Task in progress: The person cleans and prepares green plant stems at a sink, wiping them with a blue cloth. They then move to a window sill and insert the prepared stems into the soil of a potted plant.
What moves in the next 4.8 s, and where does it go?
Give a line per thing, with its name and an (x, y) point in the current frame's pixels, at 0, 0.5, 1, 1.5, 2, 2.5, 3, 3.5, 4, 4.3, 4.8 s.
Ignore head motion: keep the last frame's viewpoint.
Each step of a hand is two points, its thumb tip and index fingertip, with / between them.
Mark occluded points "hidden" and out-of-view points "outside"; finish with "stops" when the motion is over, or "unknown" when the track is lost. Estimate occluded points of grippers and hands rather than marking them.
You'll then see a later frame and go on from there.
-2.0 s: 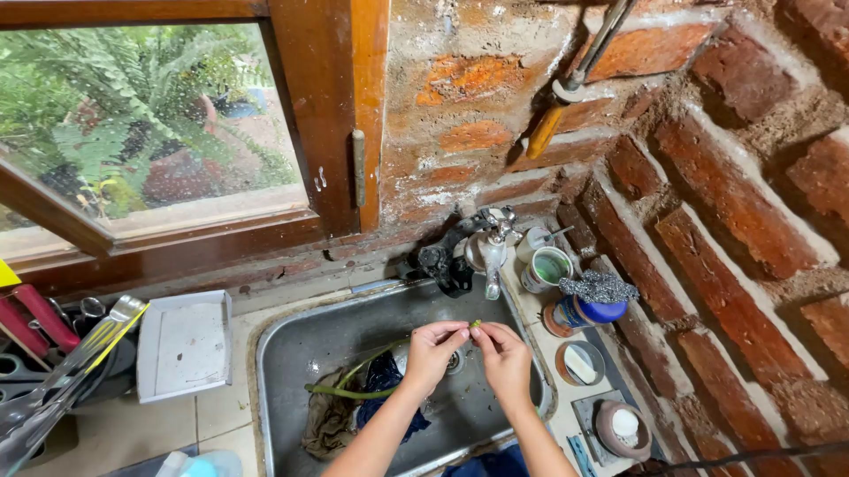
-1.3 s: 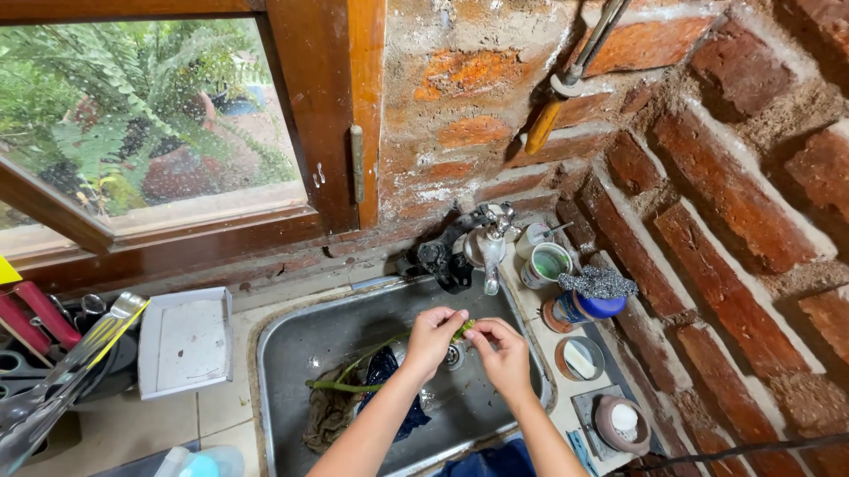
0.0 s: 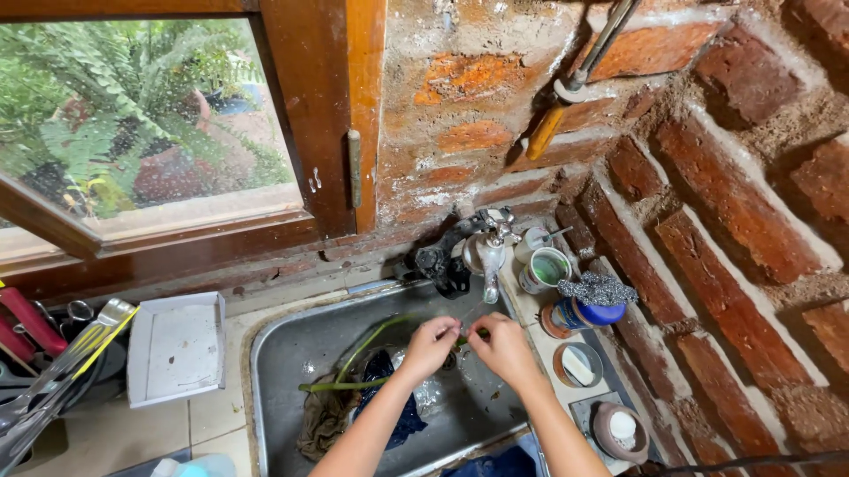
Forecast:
branched green plant stem: (381, 383) (377, 351) (384, 357) (392, 353) (391, 362) (389, 361) (391, 356) (389, 356) (361, 347) (372, 389) (377, 382)
left hand: (459, 330)/(462, 324) (451, 318)/(460, 319) (463, 325)/(468, 312) (464, 329)/(467, 318) (470, 323)/(470, 305) (470, 317)/(474, 307) (471, 322)/(475, 311) (470, 329)/(473, 317) (456, 314)/(463, 308) (463, 321)/(472, 313) (468, 320)/(476, 314)
right hand: (470, 335)/(471, 334) (467, 321)/(466, 309) (478, 311)/(480, 302) (502, 299)/(494, 309) (475, 307)/(477, 313) (477, 313)/(477, 311) (484, 321)/(479, 309) (487, 319)/(483, 334) (468, 317)/(467, 307) (467, 317)/(473, 310) (477, 316)/(475, 314)

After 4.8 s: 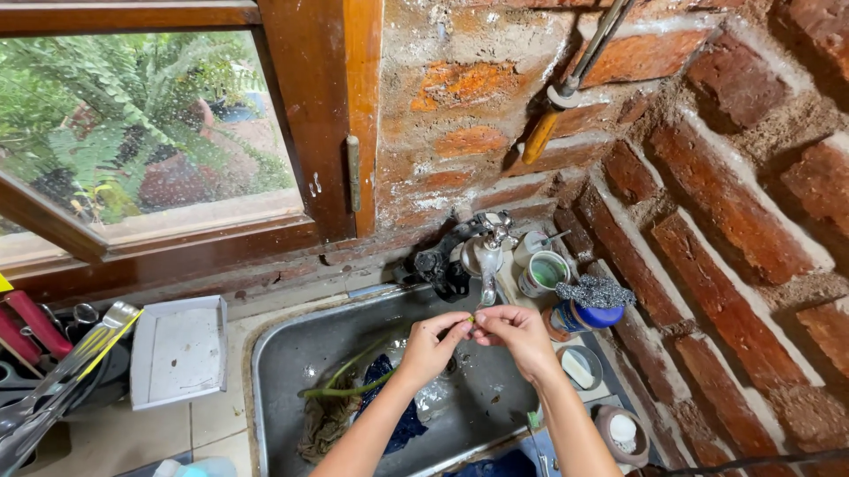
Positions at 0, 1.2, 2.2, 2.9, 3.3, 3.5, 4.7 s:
branched green plant stem: (377, 384) (368, 382) (372, 347) (382, 355) (383, 349) (381, 346) (368, 356)
left hand: (467, 322)/(474, 316) (460, 326)/(472, 330) (465, 324)/(471, 332) (471, 340)/(463, 355) (467, 333)/(467, 347) (464, 325)/(475, 326) (463, 324)/(472, 329)
right hand: (476, 318)/(474, 317) (473, 326)/(467, 326) (488, 323)/(488, 330) (482, 344)/(480, 344) (479, 335)/(475, 338) (480, 319)/(479, 344) (473, 329)/(466, 320)

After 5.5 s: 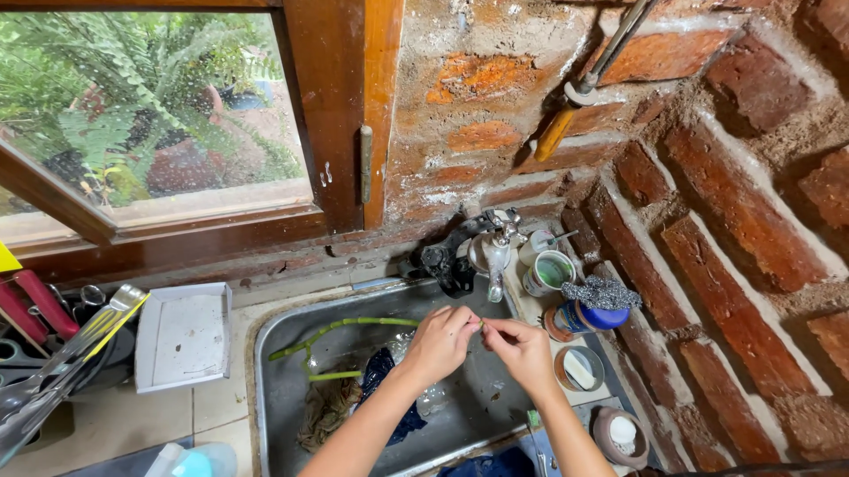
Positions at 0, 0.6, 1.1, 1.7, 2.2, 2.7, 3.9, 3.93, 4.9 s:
branched green plant stem: (385, 321) (389, 319) (399, 327) (400, 333) (403, 331) (397, 366) (542, 377) (544, 377) (535, 398)
left hand: (475, 323)/(471, 328) (480, 323)/(474, 326) (472, 322)/(473, 320) (472, 320)/(473, 317) (485, 307)/(479, 309) (462, 311)/(465, 295) (379, 415)/(386, 405) (375, 414)/(381, 402) (334, 402)/(341, 378)
right hand: (485, 330)/(480, 324) (487, 316)/(480, 315) (481, 326)/(478, 313) (480, 323)/(478, 311) (492, 301)/(487, 305) (451, 340)/(453, 322) (667, 396)/(689, 389) (667, 399)/(689, 390) (586, 384)/(587, 380)

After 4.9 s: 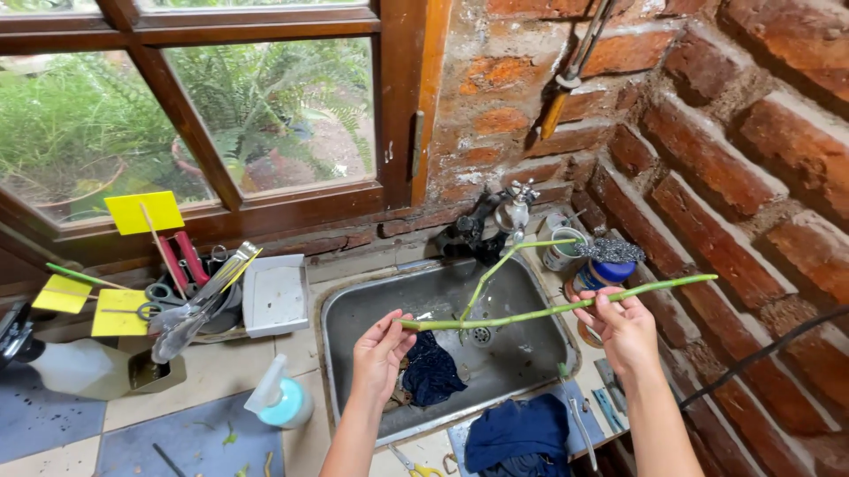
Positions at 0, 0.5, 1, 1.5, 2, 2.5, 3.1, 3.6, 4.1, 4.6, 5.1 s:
branched green plant stem: (557, 310) (594, 299) (563, 306) (539, 315) (538, 307) (537, 297) (541, 293) (543, 296) (546, 297) (544, 297) (546, 289)
left hand: (398, 325)/(401, 312) (418, 327)/(415, 328) (510, 282)/(505, 261) (503, 266)/(508, 273) (507, 262)/(514, 267) (510, 269)/(511, 268) (499, 269)/(501, 275) (502, 271)/(504, 276) (512, 275)/(517, 274) (509, 272)/(515, 277) (517, 277)/(522, 276)
right hand: (598, 298)/(599, 295) (622, 284)/(616, 279) (578, 283)/(572, 276) (560, 293)/(557, 292) (556, 292)/(553, 291) (564, 286)/(559, 282) (560, 282)/(555, 278) (561, 282)/(556, 279) (566, 283)/(561, 278) (563, 282)/(558, 278) (530, 290)/(541, 274)

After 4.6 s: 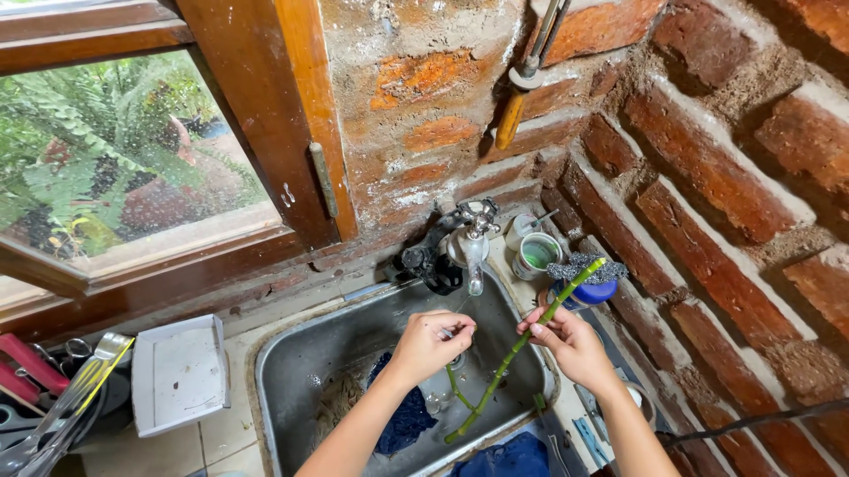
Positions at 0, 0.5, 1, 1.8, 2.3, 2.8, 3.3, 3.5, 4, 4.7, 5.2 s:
branched green plant stem: (512, 354) (514, 347) (525, 335) (524, 346) (486, 328) (427, 383) (395, 407) (412, 405) (418, 408) (410, 400) (415, 409)
left hand: (467, 331)/(475, 335) (477, 335)/(483, 335) (492, 334)/(489, 339) (491, 330)/(495, 333) (451, 344)/(461, 334) (396, 396)/(400, 391) (402, 413)/(411, 404) (411, 402)/(416, 401) (422, 388)/(425, 393) (414, 376)/(418, 376) (419, 392)/(417, 386)
right hand: (534, 327)/(528, 321) (494, 347)/(507, 324) (497, 334)/(496, 326) (504, 326)/(500, 318) (534, 307)/(533, 311) (474, 476)/(457, 463) outside outside (441, 457)/(434, 441) outside/(426, 469) outside

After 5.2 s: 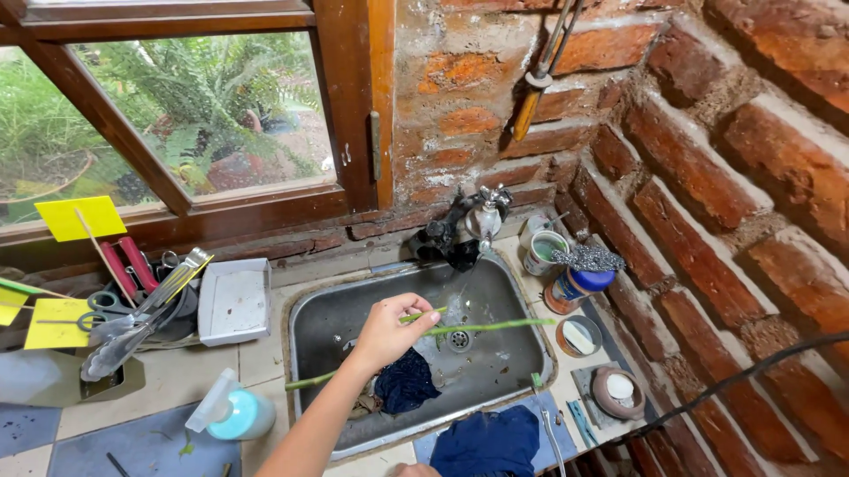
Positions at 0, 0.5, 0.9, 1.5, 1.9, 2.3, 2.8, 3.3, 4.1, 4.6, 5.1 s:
branched green plant stem: (430, 331) (471, 323) (434, 303) (458, 284) (428, 300) (424, 320) (408, 300) (365, 299) (389, 318) (487, 203) (390, 300)
left hand: (434, 316)/(433, 315) (448, 315)/(451, 320) (386, 260)/(395, 252) (452, 293)/(461, 293) (420, 306)/(421, 313) (416, 328)/(416, 332) (386, 323)/(394, 330) (370, 309)/(380, 299) (389, 331)/(403, 328) (323, 311)/(319, 284) (361, 385)/(357, 351)
right hand: (395, 468)/(392, 452) (498, 312)/(487, 314) (448, 274)/(441, 290) (476, 281)/(491, 298) (458, 278)/(446, 268) (503, 210)/(513, 212) (490, 208)/(481, 172) (492, 193)/(489, 180) (469, 371)/(461, 312) (522, 292)/(503, 286) (434, 367)/(428, 368)

